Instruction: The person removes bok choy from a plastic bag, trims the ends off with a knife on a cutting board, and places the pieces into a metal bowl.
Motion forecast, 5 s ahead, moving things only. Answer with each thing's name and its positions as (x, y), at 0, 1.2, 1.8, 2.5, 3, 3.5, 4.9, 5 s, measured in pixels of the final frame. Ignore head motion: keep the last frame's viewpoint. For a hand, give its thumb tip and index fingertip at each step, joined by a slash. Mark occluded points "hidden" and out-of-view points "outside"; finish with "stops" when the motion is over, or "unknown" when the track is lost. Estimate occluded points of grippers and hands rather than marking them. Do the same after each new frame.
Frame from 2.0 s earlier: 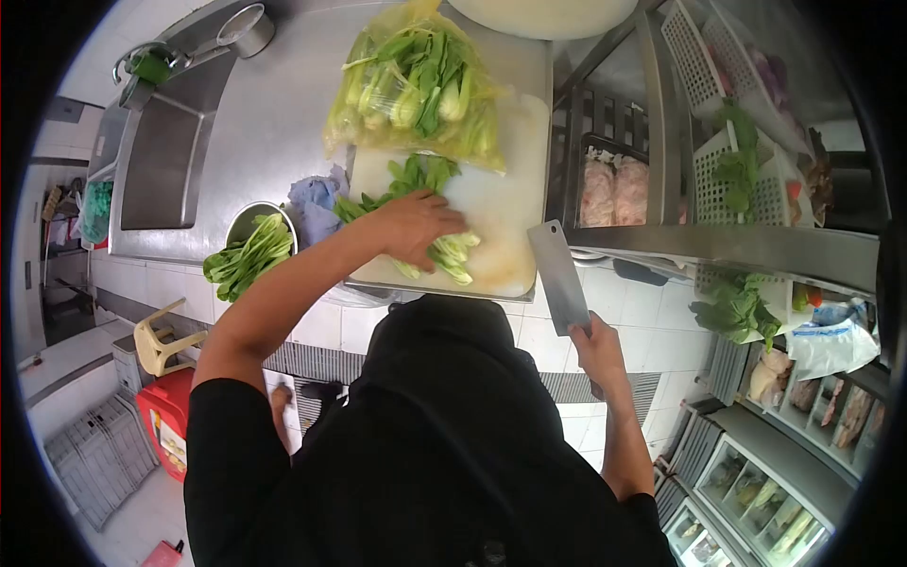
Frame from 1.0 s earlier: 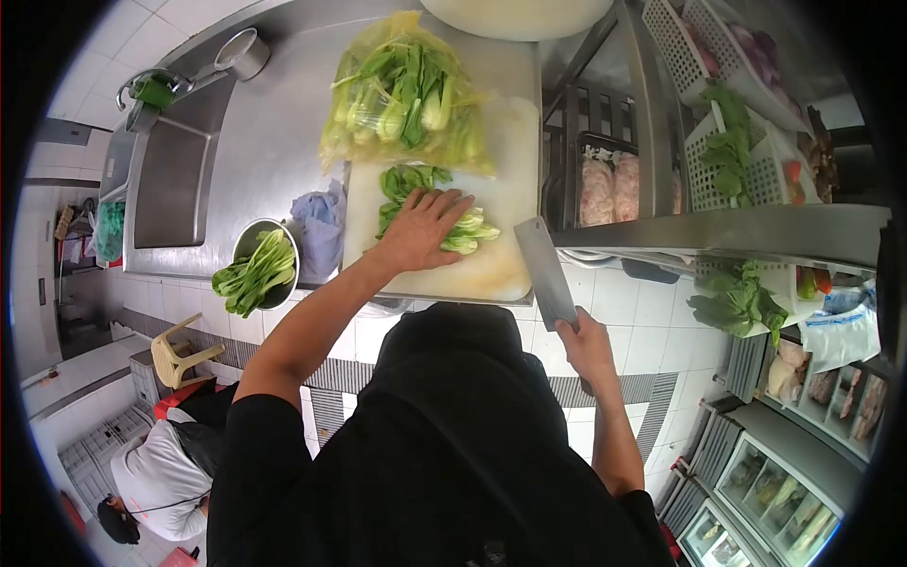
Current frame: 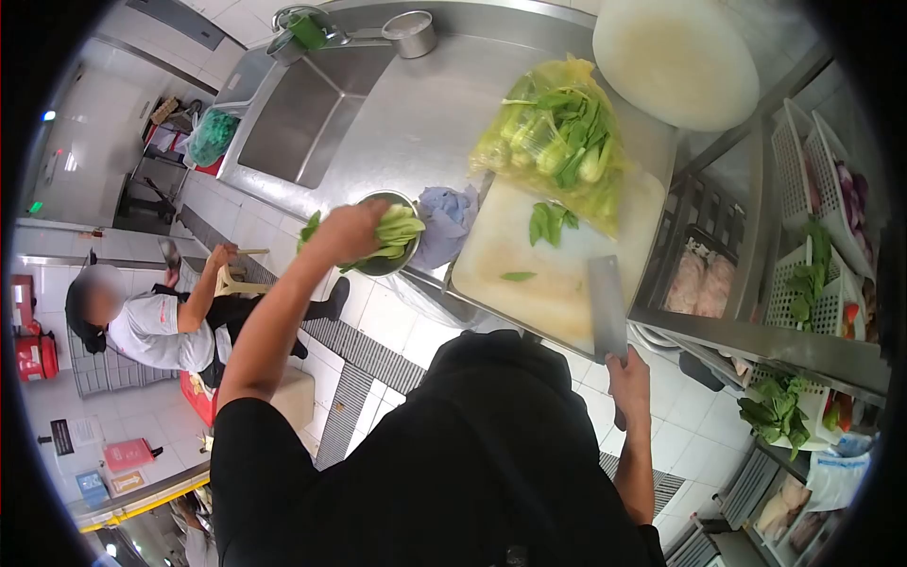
steel cleaver: (608, 312) (605, 313) (610, 314) (604, 313) (604, 306) (602, 296) stops
bok choy head: hidden hidden hidden hidden hidden hidden (539, 104) (536, 142)
left hand: (373, 238)/(386, 209) (544, 236)/(542, 208) (455, 322)/(464, 311) (534, 166)/(540, 157) (534, 145)/(527, 133) (550, 172)/(526, 158) (505, 126)/(495, 95) (498, 174)/(484, 130)
right hand: (611, 354)/(613, 357) (607, 359)/(611, 357) (610, 356)/(614, 359) (604, 357)/(609, 361) (606, 350)/(610, 354) (606, 341)/(609, 344) stops

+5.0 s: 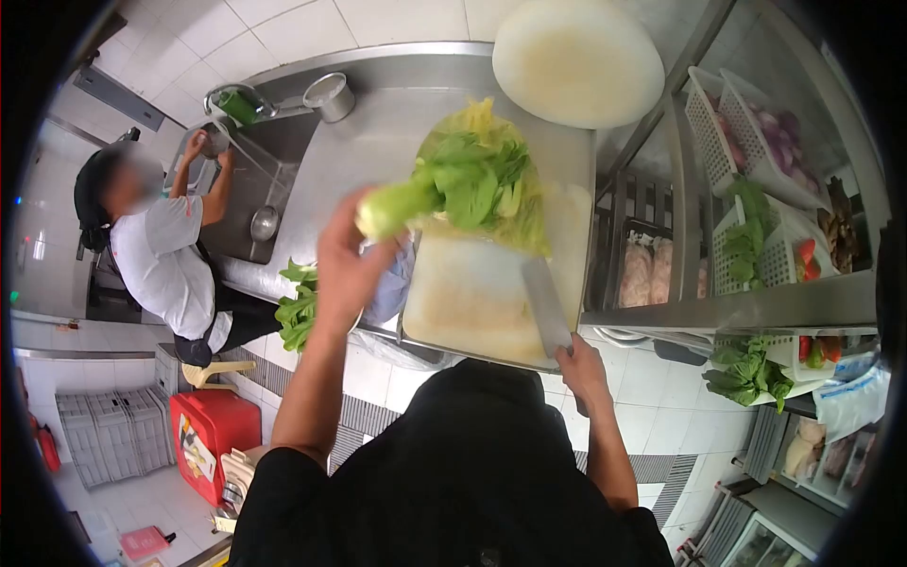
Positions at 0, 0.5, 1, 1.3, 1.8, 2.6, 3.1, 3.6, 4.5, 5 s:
steel cleaver: (547, 309) (544, 319) (504, 337) (501, 334) (457, 284) (491, 335) (449, 299) (537, 359) (529, 335) (488, 283)
bok choy head: (432, 194) (458, 285) (444, 288) (442, 284) (439, 283) (437, 301) (437, 302) (435, 299) (455, 292) (454, 289)
left hand: (403, 233)/(386, 195) (460, 345)/(465, 317) (473, 333)/(472, 316) (476, 330)/(474, 314) (474, 325)/(470, 311) (464, 339)/(461, 325) (466, 339)/(464, 326) (466, 333)/(464, 318) (496, 332)/(504, 323) (498, 329)/(506, 319)
right hand: (558, 348)/(564, 349) (555, 366)/(565, 366) (528, 381)/(539, 380) (526, 377)/(537, 376) (486, 322)/(493, 316) (520, 372)/(531, 369) (489, 338)/(495, 334) (567, 398)/(576, 390) (551, 374)/(561, 375) (515, 324)/(522, 320)

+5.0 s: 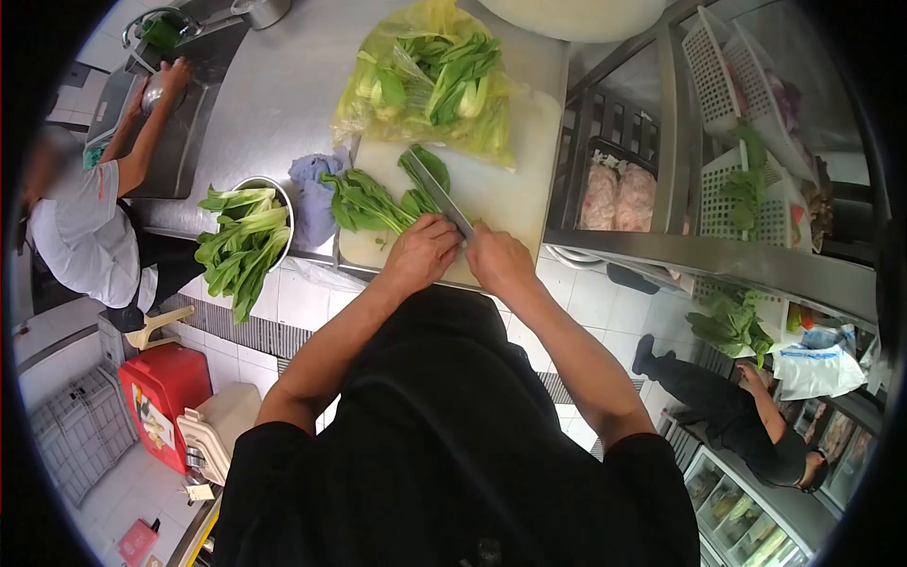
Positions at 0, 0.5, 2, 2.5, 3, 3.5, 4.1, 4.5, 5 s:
steel cleaver: (441, 196) (530, 258) (533, 255) (502, 234) (495, 230) (497, 233) (495, 234) (487, 231) (489, 228)
bok choy head: (401, 203) (427, 213) (413, 228) (229, 230) (232, 233) (220, 239) hidden hidden hidden
left hand: (452, 250)/(462, 238) (457, 216)/(470, 208) (430, 249)/(438, 221) (248, 236)/(242, 206) (281, 234)/(261, 186) (294, 182)/(292, 155) (400, 79)/(388, 79) (367, 109)/(356, 89) (415, 97)/(412, 79)
right hand: (473, 244)/(480, 239) (545, 313)/(552, 312) (536, 303)/(538, 305) (515, 282)/(518, 282) (511, 279)/(514, 277) stops

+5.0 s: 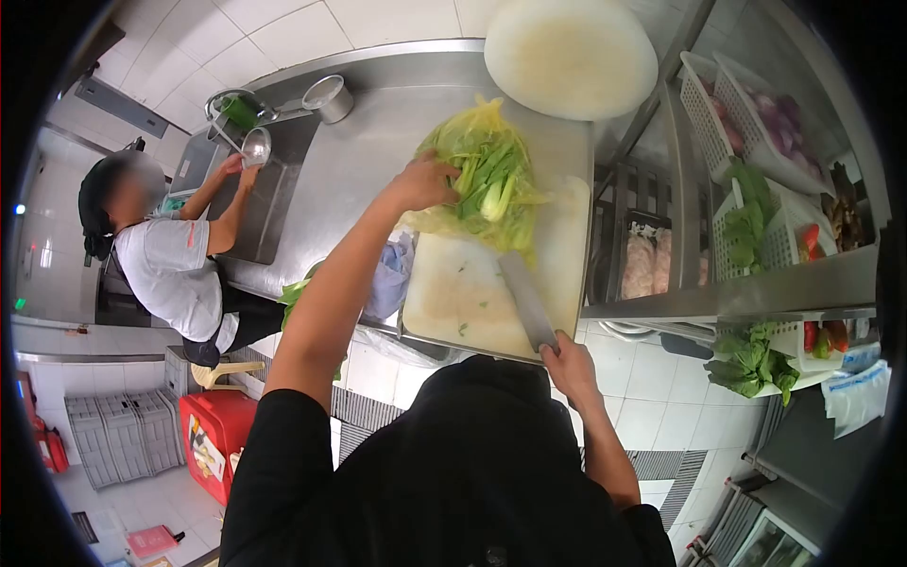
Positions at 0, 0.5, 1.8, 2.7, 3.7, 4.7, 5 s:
steel cleaver: (527, 303) (531, 307) (500, 284) (514, 295) (496, 278) (524, 313) (511, 321)
bok choy head: hidden hidden (433, 197) (455, 276) (454, 299) (465, 274) (458, 272)
left hand: (458, 194)/(456, 177) (427, 172)/(431, 153) (429, 210)/(414, 182) (487, 325)/(455, 283) (469, 310)/(472, 278) (468, 337)/(478, 304) (480, 328)/(479, 305)
right hand: (543, 346)/(554, 350) (546, 349)/(558, 353) (527, 325)/(535, 322) (535, 339)/(550, 343) (525, 317)/(533, 314) (539, 361)/(551, 357) (529, 367)/(540, 367)

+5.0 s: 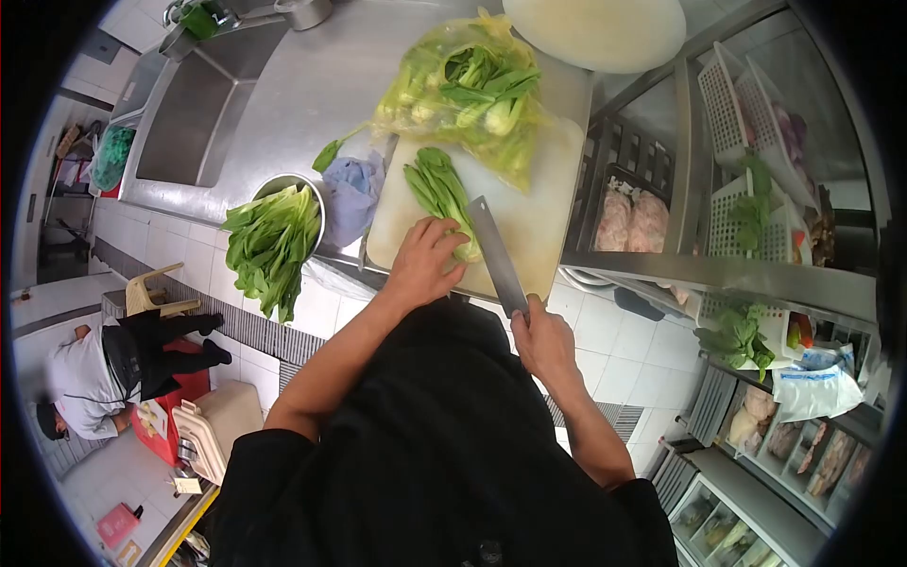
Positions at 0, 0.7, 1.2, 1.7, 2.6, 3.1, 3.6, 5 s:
steel cleaver: (499, 259) (449, 192) (499, 237) (475, 261) (492, 273) (551, 264) (507, 248) (561, 277)
bok choy head: (444, 198) (431, 187) (444, 211) (442, 201) (432, 203) (443, 201) (441, 198) (473, 204)
left hand: (463, 264)/(464, 238) (463, 258)/(466, 237) (446, 271)/(448, 250) (449, 272)/(451, 252) (434, 269)/(434, 250) (468, 239)/(489, 227) (475, 255)/(481, 239) (451, 235)/(483, 204)
right hand: (517, 312)/(527, 312) (474, 243)/(481, 235) (522, 285)/(531, 281) (501, 305)/(509, 301) (522, 316)/(534, 315) (566, 312)/(573, 313) (527, 295)/(534, 295) (564, 323)/(567, 328)

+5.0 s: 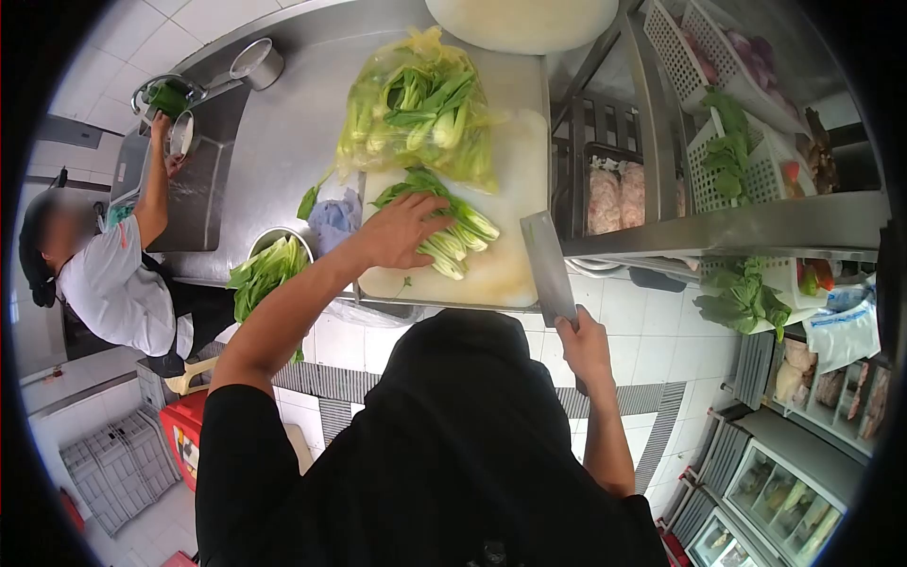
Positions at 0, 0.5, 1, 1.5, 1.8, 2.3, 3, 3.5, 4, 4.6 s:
steel cleaver: (548, 272) (541, 260) (527, 257) (501, 250) (487, 251) (413, 289) (552, 226) (540, 236) (456, 241) (448, 240)
bok choy head: (437, 221) (428, 227) (420, 245) (244, 273) (247, 273) (250, 288) stops
single bok choy leaf: (310, 200) (310, 200) (310, 200) (310, 200) (310, 200) (310, 200) (357, 98) hidden hidden hidden
left hand: (428, 255)/(451, 218) (456, 248)/(470, 223) (443, 259)/(452, 235) (265, 260)/(255, 244) (268, 261)/(258, 242) (286, 209)/(277, 194) (351, 112)/(355, 113) (397, 85)/(381, 76) (382, 70)/(372, 46) (399, 120)/(352, 65)
right hand: (559, 318)/(566, 322) (554, 307)/(562, 311) (545, 301)/(553, 300) (523, 293)/(532, 294) (513, 292)/(524, 291) (459, 318)/(469, 309) (562, 276)/(567, 274) (554, 282)/(561, 280) (494, 282)/(497, 248) (446, 137)/(480, 80)

